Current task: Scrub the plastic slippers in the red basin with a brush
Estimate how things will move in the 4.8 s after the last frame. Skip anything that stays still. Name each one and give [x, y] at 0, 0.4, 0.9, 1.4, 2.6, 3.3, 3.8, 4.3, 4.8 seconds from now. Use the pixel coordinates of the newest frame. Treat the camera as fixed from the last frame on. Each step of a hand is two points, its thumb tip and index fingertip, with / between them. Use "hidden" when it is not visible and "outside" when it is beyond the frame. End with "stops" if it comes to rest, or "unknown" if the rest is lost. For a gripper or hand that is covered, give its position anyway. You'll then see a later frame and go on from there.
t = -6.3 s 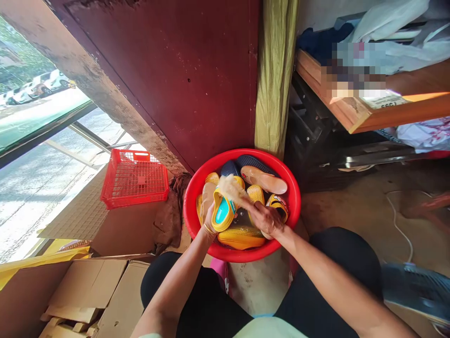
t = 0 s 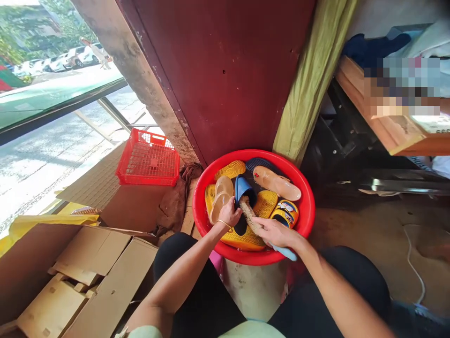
scrub brush with light blue handle: [255, 222] [267, 202] [263, 206] [260, 205] [266, 193] [253, 206] [280, 206] [274, 206] [268, 205]
blue slide slipper: [243, 199] [250, 200] [249, 197] [239, 206] [243, 200] [241, 192] [228, 190] [237, 191] [237, 191]
yellow clog: [264, 205] [264, 205] [264, 205] [264, 205] [264, 205] [264, 205] [264, 205] [264, 205] [254, 208]
left hand: [238, 210]/[236, 199] [246, 217]/[247, 199] [241, 217]/[244, 199] [241, 202]/[241, 200] [241, 197]/[243, 202] [234, 192]/[231, 186] [227, 189]/[224, 177] [266, 223]/[252, 202] [264, 218]/[250, 204]
right hand: [259, 231]/[249, 222] [277, 221]/[269, 206] [273, 218]/[265, 204] [267, 220]/[262, 205] [269, 211]/[265, 196] [262, 226]/[254, 210] [284, 219]/[276, 207] [279, 219]/[271, 210] [274, 218]/[269, 207]

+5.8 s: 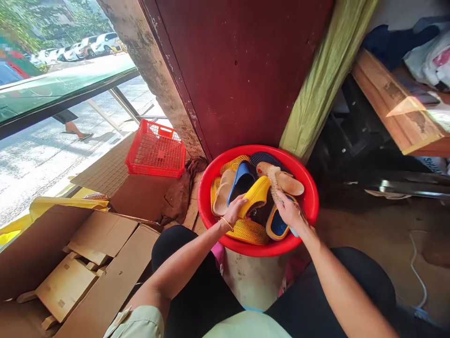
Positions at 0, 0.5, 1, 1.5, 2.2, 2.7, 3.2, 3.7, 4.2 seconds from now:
scrub brush with light blue handle: [277, 192] [269, 194] [275, 181] [258, 190] [257, 216] [268, 214] [274, 220] [256, 215] [265, 210]
yellow clog: [255, 195] [249, 191] [254, 195] [248, 191] [252, 190] [254, 188] [260, 192] [241, 175] [253, 181]
left hand: [247, 200]/[250, 196] [239, 190]/[255, 194] [240, 196]/[256, 200] [237, 194]/[249, 196] unknown
right hand: [276, 204]/[274, 191] [274, 209]/[271, 194] [275, 198]/[275, 184] [264, 210]/[260, 196] [262, 227]/[254, 213] [262, 208]/[257, 200] [265, 210]/[262, 204] [260, 223]/[253, 213] [266, 216]/[259, 205]

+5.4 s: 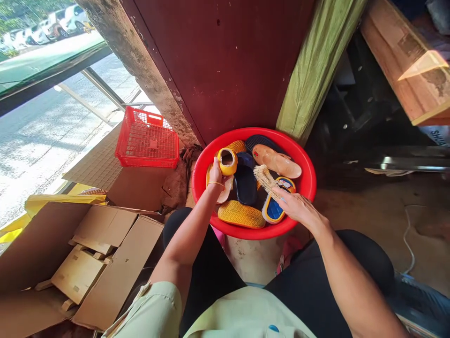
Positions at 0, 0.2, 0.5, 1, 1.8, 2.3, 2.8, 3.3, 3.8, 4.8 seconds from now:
scrub brush with light blue handle: [269, 184] [261, 194] [259, 198] [260, 197] [262, 180] [266, 173] [271, 170] [270, 171] [258, 178] [258, 174]
yellow clog with green charm: [241, 215] [241, 215] [241, 215] [241, 217] [243, 180] [244, 183] [246, 187] [247, 190] [251, 188] [247, 186]
left hand: [215, 156]/[224, 160] [218, 159]/[213, 157] [242, 207]/[245, 196] [236, 222]/[246, 210] [237, 171]/[247, 175] unknown
right hand: [277, 201]/[272, 187] [273, 208]/[265, 198] [271, 211]/[263, 200] [269, 208]/[262, 197] [265, 196]/[264, 181] [268, 190]/[263, 178] [274, 188]/[270, 174] [274, 189]/[271, 175] [265, 200]/[260, 185] [266, 195]/[261, 180]

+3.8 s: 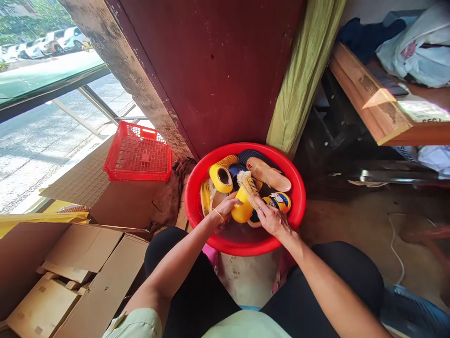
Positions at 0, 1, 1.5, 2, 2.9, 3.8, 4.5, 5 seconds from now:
scrub brush with light blue handle: [252, 192] [252, 187] [261, 191] [258, 206] [257, 207] [276, 191] [285, 173] [284, 179]
yellow clog with green charm: [245, 202] [241, 200] [227, 186] [228, 190] [230, 198] [222, 185] [220, 197] [220, 202]
left hand: [244, 201]/[246, 192] [239, 208]/[238, 193] [213, 174]/[217, 181] unknown
right hand: [259, 213]/[253, 198] [259, 208]/[254, 194] [276, 207]/[268, 190] [262, 210]/[250, 202] [266, 213]/[256, 204] [280, 206]/[283, 190] [278, 188]/[286, 180] [272, 194]/[279, 191]

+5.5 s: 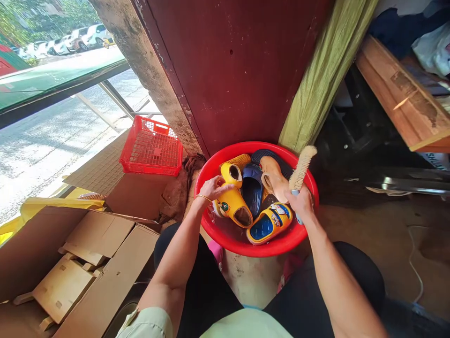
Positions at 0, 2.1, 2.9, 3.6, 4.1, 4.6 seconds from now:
scrub brush with light blue handle: [300, 174] [272, 182] [275, 185] [277, 188] [283, 203] [279, 190]
beige sandal with red mark: [275, 178] [249, 207] [260, 200] [253, 208] stops
left hand: [234, 186]/[227, 184] [247, 196]/[248, 194] [262, 217]/[252, 189] [259, 215]/[249, 197] [254, 210]/[246, 195] [252, 212]/[247, 196]
right hand: [285, 191]/[291, 187] [277, 201]/[270, 188] [281, 204]/[275, 202] [285, 205]/[277, 191] [302, 215]/[289, 208] [289, 204]/[281, 193]

